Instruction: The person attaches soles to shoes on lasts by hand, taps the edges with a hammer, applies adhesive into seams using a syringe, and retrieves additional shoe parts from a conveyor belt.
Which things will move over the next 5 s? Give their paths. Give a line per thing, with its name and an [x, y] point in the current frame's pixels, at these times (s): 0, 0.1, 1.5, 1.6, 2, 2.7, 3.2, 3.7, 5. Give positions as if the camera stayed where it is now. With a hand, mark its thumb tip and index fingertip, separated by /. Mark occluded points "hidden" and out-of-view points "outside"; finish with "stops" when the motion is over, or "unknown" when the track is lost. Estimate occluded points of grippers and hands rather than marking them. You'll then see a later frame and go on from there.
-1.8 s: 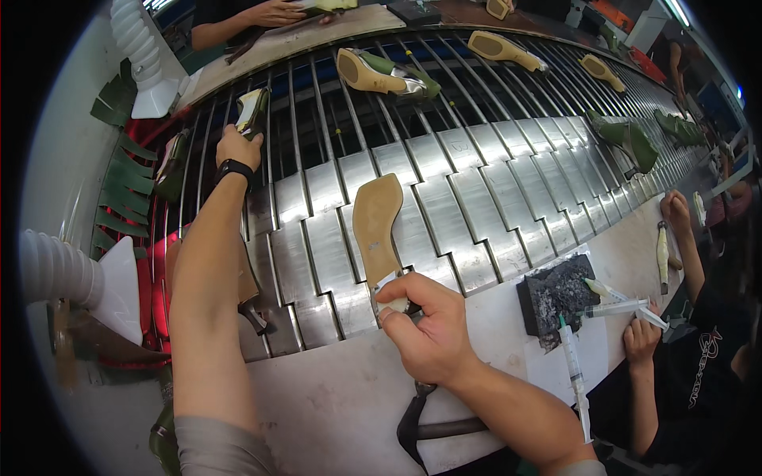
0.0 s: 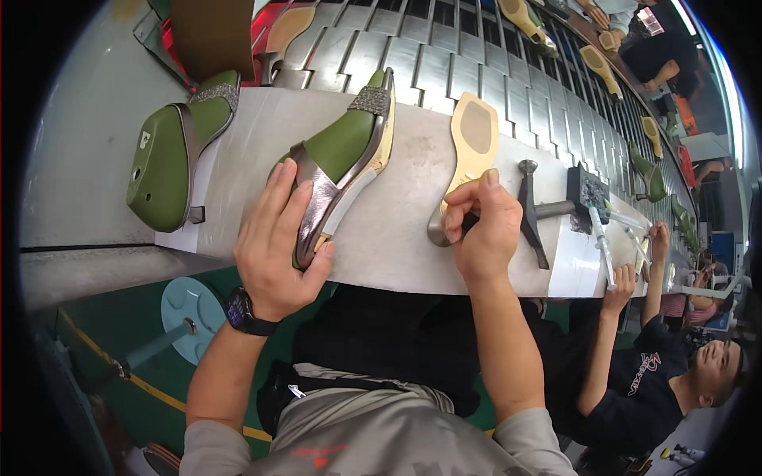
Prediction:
tan sole with metallic heel: [469, 161] [461, 161] [484, 300] [492, 301] [478, 360] [515, 333] [514, 348] [508, 354] [572, 282]
metallic strap shoe on green last: [337, 161] [333, 163] [400, 207] [392, 205] [502, 275] [559, 313] [610, 343] [558, 332] [552, 290]
left hand: [319, 238]/[306, 178] [314, 240]/[303, 180] [379, 146]/[403, 74] [374, 125]/[395, 61] [495, 218]/[503, 145] [547, 204]/[575, 210] [545, 400]/[575, 264] [536, 389]/[573, 288] [618, 175]/[599, 170]
right hand: [470, 166]/[435, 195] [468, 168]/[437, 203] [468, 311]/[448, 304] [478, 312]/[456, 304] [480, 379]/[446, 350] [523, 342]/[477, 335] [508, 358]/[467, 356] [498, 365]/[472, 381] [589, 269]/[538, 264]

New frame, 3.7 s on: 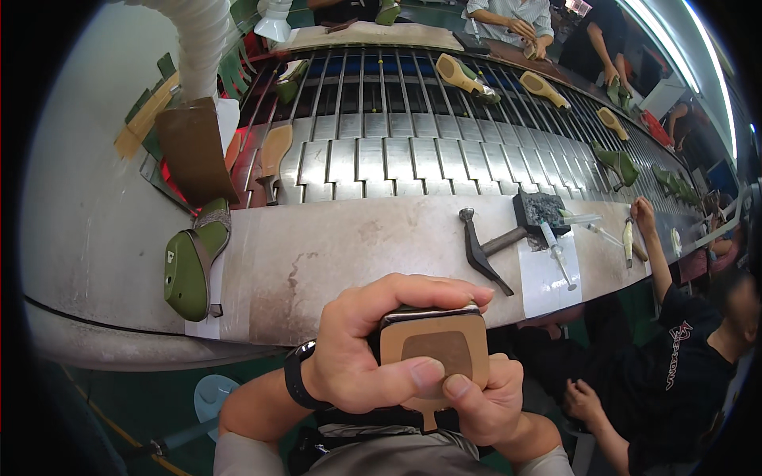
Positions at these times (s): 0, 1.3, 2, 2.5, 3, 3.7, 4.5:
tan sole with metallic heel: [435, 357] [484, 292] [458, 349] [395, 393] [357, 361] [340, 326] hidden
metallic strap shoe on green last: [429, 321] [435, 297] [446, 305] [380, 342] [382, 319] [364, 295] [380, 395]
left hand: [434, 370]/[458, 293] [441, 201]/[485, 196] [421, 317]/[460, 271] [384, 352]/[369, 335] [354, 301]/[328, 270] [313, 248]/[294, 236] outside/[336, 450]
right hand: [444, 373]/[434, 393] [508, 277]/[465, 288] [488, 350]/[439, 357] [393, 406]/[410, 411] [378, 374]/[389, 372] [378, 343]/[390, 344] [389, 434]/[413, 378]

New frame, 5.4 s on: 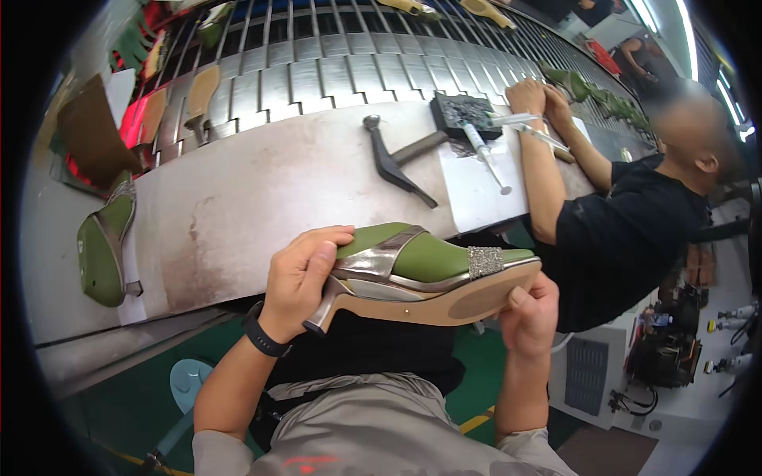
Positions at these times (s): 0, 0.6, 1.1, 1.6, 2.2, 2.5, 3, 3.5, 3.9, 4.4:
tan sole with metallic heel: [423, 308] [286, 259] [270, 240] [262, 232] [285, 219] [309, 217] [314, 219] [310, 220] [306, 223] [299, 212]
metallic strap shoe on green last: [419, 262] [303, 237] [252, 211] [249, 206] [262, 219] [282, 221] [288, 220] [283, 220] [281, 222] [276, 221]
left hand: [330, 242]/[349, 239] [216, 129]/[273, 169] [217, 139]/[294, 164] [186, 160]/[294, 167] [287, 123]/[303, 131] [303, 114]/[317, 126] [296, 107]/[313, 123] [296, 114]/[309, 126] [292, 109]/[303, 127] [282, 107]/[299, 122]
right hand: [515, 286]/[502, 272] [341, 285]/[351, 256] [310, 241]/[282, 209] [296, 224]/[271, 192] [306, 169]/[277, 140] [305, 168]/[319, 155] [288, 172]/[318, 175] [284, 191]/[321, 201] [284, 197]/[330, 213] [291, 221]/[322, 214]

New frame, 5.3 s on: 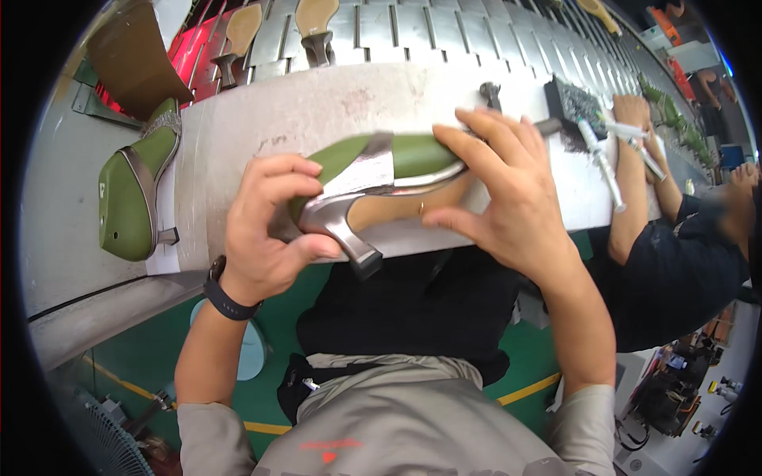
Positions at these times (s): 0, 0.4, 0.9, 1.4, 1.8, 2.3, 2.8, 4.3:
tan sole with metallic heel: [399, 209] [382, 219] [383, 218] [387, 213] [388, 211] [418, 209] [443, 200] [455, 185]
metallic strap shoe on green last: [387, 169] [396, 171] [398, 168] [398, 166] [401, 162] [411, 167] [406, 174] [418, 164]
dark cobbler's hammer: [514, 129] [514, 129] [514, 129] [514, 129] [514, 129] [514, 129] [511, 142] [557, 182]
left hand: [346, 246]/[314, 181] [360, 228]/[344, 200] [356, 213]/[352, 187] [365, 214]/[355, 191] [374, 213]/[365, 189] [399, 203]/[413, 121] [399, 206]/[405, 126] [424, 222]/[470, 121]
right hand: [444, 210]/[444, 130] [408, 212]/[421, 197] [405, 212]/[422, 197] [406, 211]/[426, 201] [414, 205]/[431, 196] [448, 200]/[458, 183] [530, 147]/[525, 108] [506, 179]/[513, 145]

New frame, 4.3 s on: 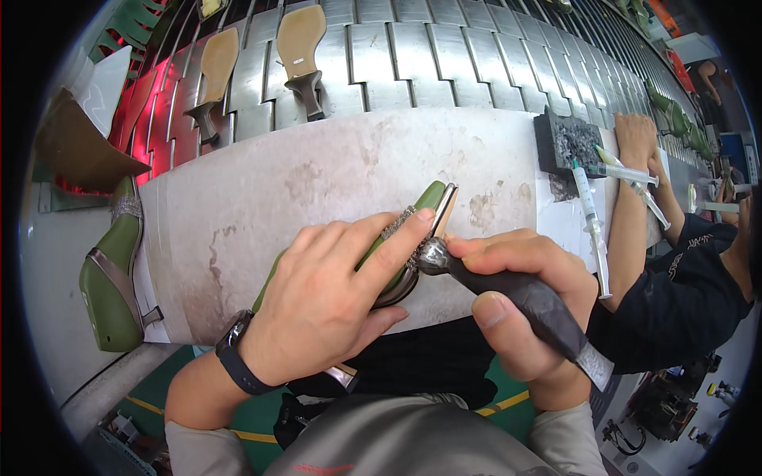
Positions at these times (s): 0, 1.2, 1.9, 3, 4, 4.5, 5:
tan sole with metallic heel: [411, 283] [372, 307] [350, 321] [377, 310] [294, 424] [367, 449] [270, 357]
metallic strap shoe on green last: [369, 262] [355, 272] [339, 282] [334, 285] [244, 412] [241, 400] [239, 378]
dark cobbler's hammer: [524, 297] [398, 392] [393, 393] [485, 338] [484, 297] outside outside
left hand: [384, 313]/[425, 211] [355, 279]/[362, 223] [351, 278]/[355, 227] [379, 315]/[356, 249] [327, 419]/[286, 406] [391, 418]/[374, 450] [355, 435]/[315, 469]
right hand: [461, 299]/[472, 255] [354, 375]/[373, 343] [354, 372]/[368, 344] [434, 324]/[433, 301] [463, 282]/[451, 256] outside outside

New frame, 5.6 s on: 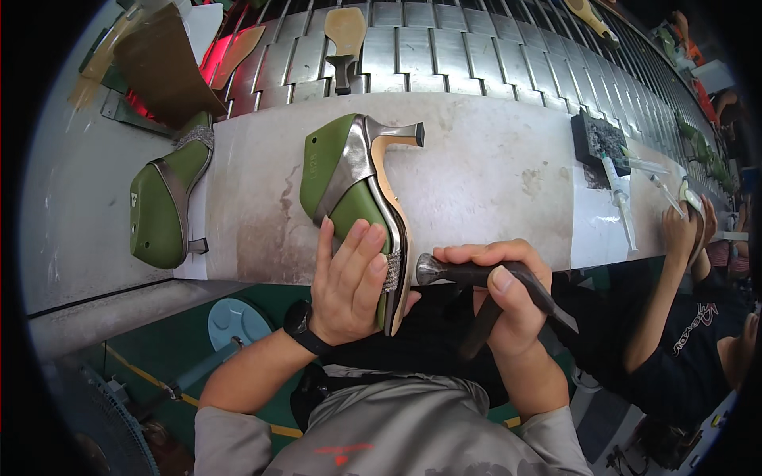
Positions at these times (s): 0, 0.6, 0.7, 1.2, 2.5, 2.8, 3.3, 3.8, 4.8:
tan sole with metallic heel: [393, 202] [392, 194] [392, 193] [391, 195] [395, 197] [396, 195] [384, 210] [383, 205] [346, 191]
metallic strap shoe on green last: [354, 208] [355, 203] [354, 203] [353, 206] [355, 212] [358, 212] [341, 209] [343, 209] [311, 198]
dark cobbler's hammer: [500, 280] [487, 270] [486, 284] [466, 352] [437, 144] [414, 125] [418, 115] [395, 106] [431, 216]
left hand: [416, 288]/[386, 250] [395, 284]/[389, 259] [393, 283]/[391, 258] [405, 290]/[382, 257] [393, 302]/[392, 276] [393, 308]/[393, 282] [384, 285]/[378, 261] [382, 288]/[379, 268] [377, 273]/[345, 239]
right hand: [494, 272]/[478, 253] [449, 287]/[451, 252] [441, 303]/[445, 267] [415, 359]/[420, 326] [415, 154]/[417, 157] [390, 126]/[397, 138] [372, 123]/[375, 141] [354, 105]/[358, 121] [420, 210]/[410, 196]

